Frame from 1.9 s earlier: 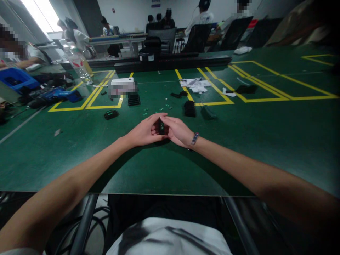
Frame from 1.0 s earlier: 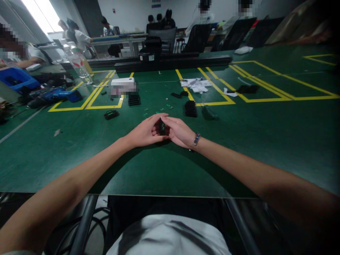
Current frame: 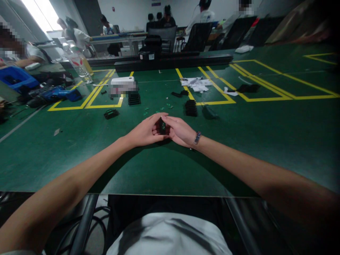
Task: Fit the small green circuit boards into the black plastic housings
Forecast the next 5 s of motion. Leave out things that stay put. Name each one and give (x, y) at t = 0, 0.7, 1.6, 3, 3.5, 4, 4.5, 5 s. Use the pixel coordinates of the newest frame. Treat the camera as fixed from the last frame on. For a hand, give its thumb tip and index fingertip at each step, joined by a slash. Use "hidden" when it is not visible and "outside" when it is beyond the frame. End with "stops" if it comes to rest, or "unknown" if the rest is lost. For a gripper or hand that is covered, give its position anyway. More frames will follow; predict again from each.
right hand: (161, 117)/(156, 120) (161, 117)/(155, 120) (161, 117)/(158, 121) (159, 121)/(156, 121) (158, 124)/(155, 117) (158, 123)/(156, 119) (161, 117)/(159, 119) (161, 117)/(158, 118)

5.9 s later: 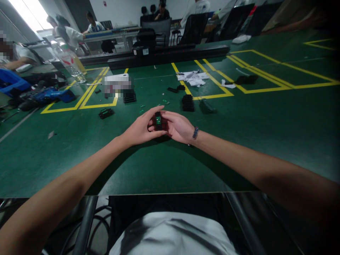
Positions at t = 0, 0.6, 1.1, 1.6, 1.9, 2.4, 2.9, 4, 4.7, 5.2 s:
right hand: (160, 115)/(153, 113) (160, 114)/(153, 112) (158, 113)/(153, 115) (157, 113)/(152, 117) (158, 113)/(152, 116) (158, 112)/(152, 115) (158, 112)/(154, 114) (154, 122)/(152, 116) stops

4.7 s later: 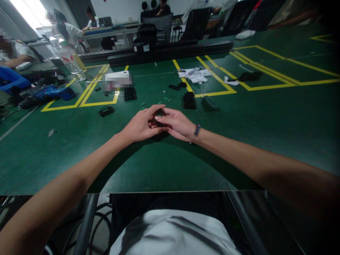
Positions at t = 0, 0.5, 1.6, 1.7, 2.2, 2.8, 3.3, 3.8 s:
black plastic housing with green circuit board: (159, 118) (159, 118) (159, 97) stops
left hand: (166, 131)/(166, 107) (166, 131)/(166, 108) (165, 105)/(164, 88) (165, 105)/(164, 88) (165, 105)/(164, 88) (165, 106)/(165, 91) stops
right hand: (155, 119)/(153, 112) (155, 119)/(153, 113) (155, 92)/(154, 90) (155, 93)/(155, 90) (155, 93)/(154, 91) (155, 94)/(154, 93) stops

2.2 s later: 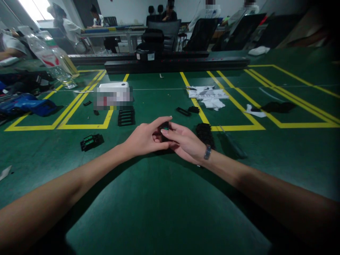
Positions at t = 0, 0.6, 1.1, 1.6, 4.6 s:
black plastic housing with green circuit board: (165, 132) (165, 135) (164, 134) (164, 136) (165, 143)
right hand: (160, 132)/(159, 125) (160, 133)/(158, 128) (160, 135)/(157, 129) (160, 136)/(157, 131) (158, 144)/(154, 138)

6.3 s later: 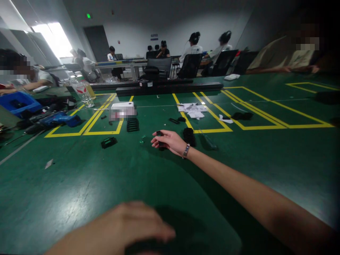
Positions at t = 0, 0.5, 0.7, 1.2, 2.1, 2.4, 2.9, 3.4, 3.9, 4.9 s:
left hand: (158, 253)/(173, 229) (165, 143)/(164, 127) (163, 144)/(164, 128) (165, 144)/(164, 129) (164, 144)/(164, 129) (163, 145)/(163, 130) stops

